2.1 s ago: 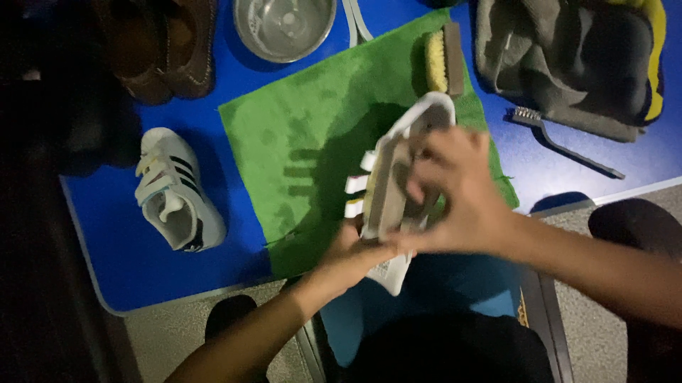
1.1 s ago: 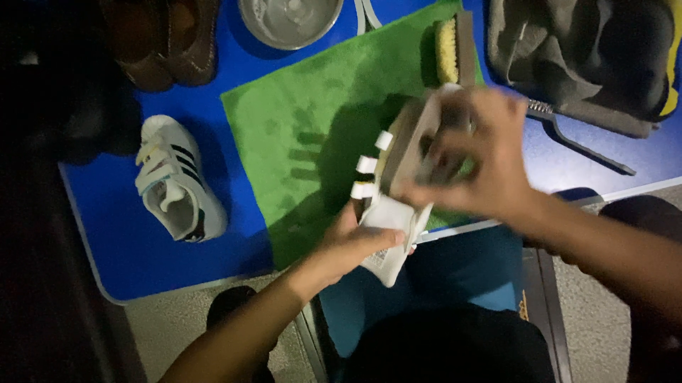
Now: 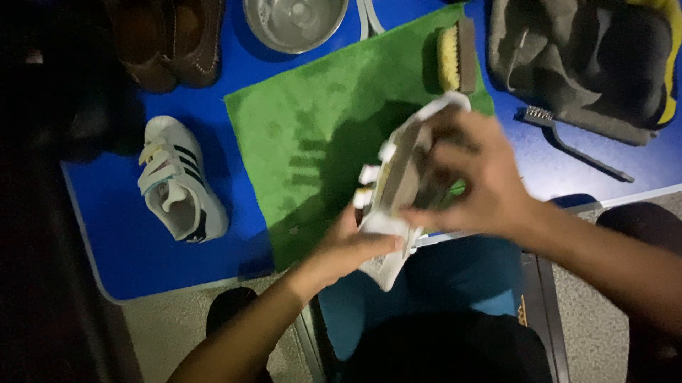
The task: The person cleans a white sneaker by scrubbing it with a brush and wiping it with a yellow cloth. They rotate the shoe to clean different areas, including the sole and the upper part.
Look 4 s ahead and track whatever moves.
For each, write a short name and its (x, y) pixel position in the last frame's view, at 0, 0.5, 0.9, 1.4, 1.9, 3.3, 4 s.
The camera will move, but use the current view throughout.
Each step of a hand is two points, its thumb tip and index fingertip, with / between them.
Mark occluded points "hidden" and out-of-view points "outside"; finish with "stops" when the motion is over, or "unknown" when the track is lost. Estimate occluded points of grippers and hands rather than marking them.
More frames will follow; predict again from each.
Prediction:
wooden scrub brush: (403, 172) (392, 183) (402, 177) (396, 190) (418, 152) (418, 153) (398, 188)
left hand: (398, 240)/(392, 202) (399, 244)/(396, 208) (399, 241)/(392, 199) (405, 246)/(386, 180) (405, 246)/(389, 181) (400, 242)/(389, 196) (406, 247)/(400, 204)
right hand: (401, 215)/(438, 178) (397, 233)/(441, 199) (399, 218)/(439, 188) (393, 237)/(437, 204) (413, 200)/(455, 162) (416, 196)/(452, 151) (399, 237)/(440, 202)

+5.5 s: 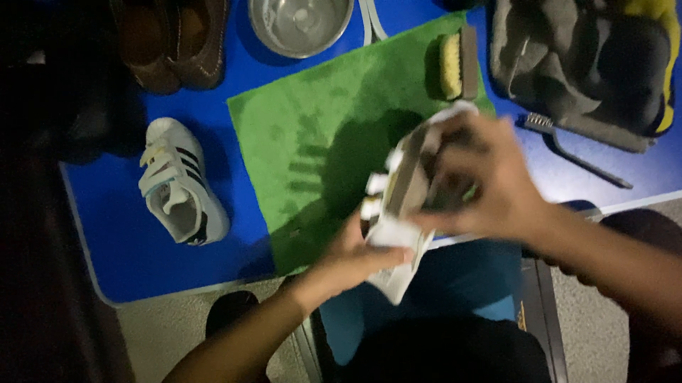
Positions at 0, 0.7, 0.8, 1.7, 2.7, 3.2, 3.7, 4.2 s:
white sneaker with black stripes: (413, 197) (361, 138) (360, 129) (358, 139) (354, 164) (356, 139) (370, 142) (365, 132)
wooden scrub brush: (411, 172) (449, 95) (427, 123) (416, 165) (416, 165) hidden hidden hidden
yellow and grey cloth: (638, 69) (638, 69) (638, 69) (668, 41) (422, 140) hidden hidden (421, 158)
left hand: (407, 254)/(397, 212) (336, 214)/(348, 174) (337, 211)/(349, 183) (346, 205)/(351, 173) (368, 220)/(339, 163) (371, 229)/(310, 158) (382, 229)/(321, 168) (364, 219)/(312, 163)
right hand: (409, 222)/(439, 183) (444, 132)/(474, 100) (429, 165)/(439, 120) (652, 31)/(659, 31) (520, 14)/outside (502, 94)/(528, 12) (461, 111)/(424, 78) (471, 105)/(431, 85)

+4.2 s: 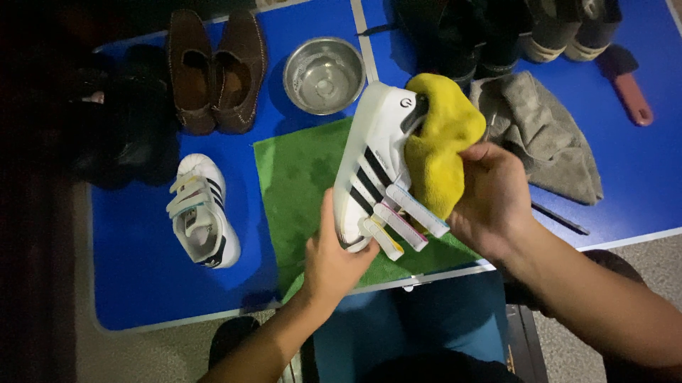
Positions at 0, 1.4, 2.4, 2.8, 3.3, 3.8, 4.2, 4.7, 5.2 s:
white sneaker with black stripes: (375, 167) (398, 175) (389, 188) (385, 191) (389, 183) (389, 186) (390, 179) (388, 166) (388, 170)
yellow and grey cloth: (440, 138) (442, 165) (444, 172) (429, 173) (427, 173) (427, 174) (436, 174) (443, 168) (442, 164)
left hand: (372, 239)/(330, 190) (378, 244)/(344, 188) (378, 243)/(350, 191) (387, 241)/(349, 196) (385, 250)/(343, 202) (389, 245)/(347, 197) (387, 250)/(345, 201) (385, 236)/(339, 187) (379, 238)/(343, 190)
right hand: (457, 145)/(429, 132) (426, 184)/(422, 190) (426, 169)/(418, 175) (395, 198)/(392, 185) (383, 227)/(382, 195) (392, 227)/(392, 186) (399, 219)/(398, 172) (415, 219)/(414, 172) (404, 221)/(397, 191)

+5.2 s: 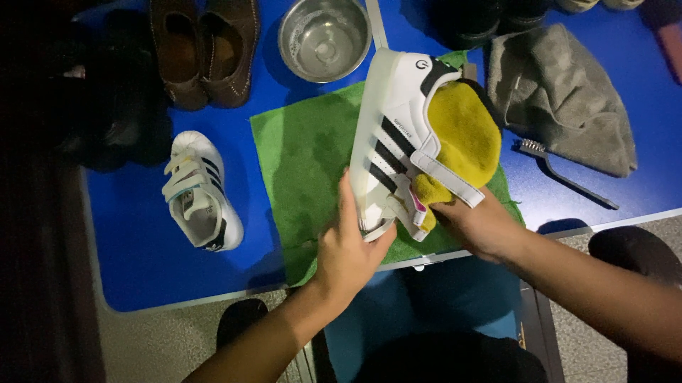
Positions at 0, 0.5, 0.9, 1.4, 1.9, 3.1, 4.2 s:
white sneaker with black stripes: (396, 146) (404, 145) (393, 143) (407, 152) (407, 152) (413, 150) (398, 137)
yellow and grey cloth: (460, 138) (480, 138) (460, 137) (461, 157) (461, 152) (483, 149) (469, 149)
left hand: (387, 221)/(346, 169) (396, 231)/(354, 168) (384, 219)/(342, 169) (389, 226)/(353, 171) (382, 221)/(354, 168) (382, 224)/(357, 176) (371, 209)/(347, 162)
right hand: (415, 203)/(406, 168) (447, 199)/(438, 159) (423, 210)/(416, 158) (419, 211)/(421, 179) (429, 192)/(428, 157) (441, 169)/(443, 146) (412, 197)/(413, 156)

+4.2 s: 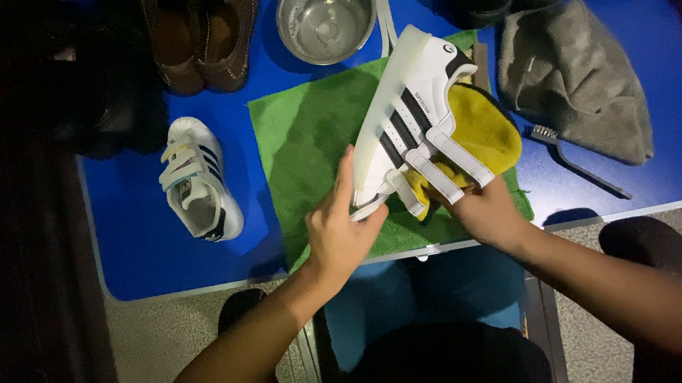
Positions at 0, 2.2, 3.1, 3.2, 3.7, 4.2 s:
white sneaker with black stripes: (405, 122) (422, 181) (366, 170) (361, 176) (332, 185) (343, 203)
yellow and grey cloth: (480, 136) (537, 79) (451, 145) (444, 146) (449, 160) (415, 214)
left hand: (375, 199)/(350, 149) (354, 205)/(358, 177) (276, 174)/(318, 142) (277, 177)/(310, 139) (284, 179)/(312, 158) (324, 210)/(307, 171)
right hand: (418, 186)/(419, 143) (546, 131)/(537, 132) (430, 169)/(434, 171) (427, 176)/(428, 175) (454, 118)/(437, 126) (397, 224)/(387, 209)

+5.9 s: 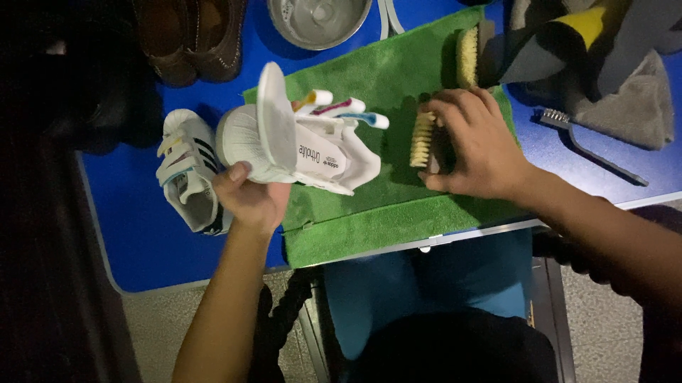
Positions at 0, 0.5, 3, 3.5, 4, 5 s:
white sneaker with black stripes: (298, 147) (313, 153) (281, 149) (286, 152) (311, 157) (343, 162)
wooden scrub brush: (428, 140) (463, 116) hidden hidden (273, 79) (359, 159)
left hand: (250, 170)/(256, 117) (239, 156)/(262, 110) (219, 129)/(247, 110) (232, 140)/(258, 110) (265, 127)/(297, 110) (309, 131)/(339, 116)
right hand: (423, 181)/(425, 107) (493, 92)/(463, 90) unknown

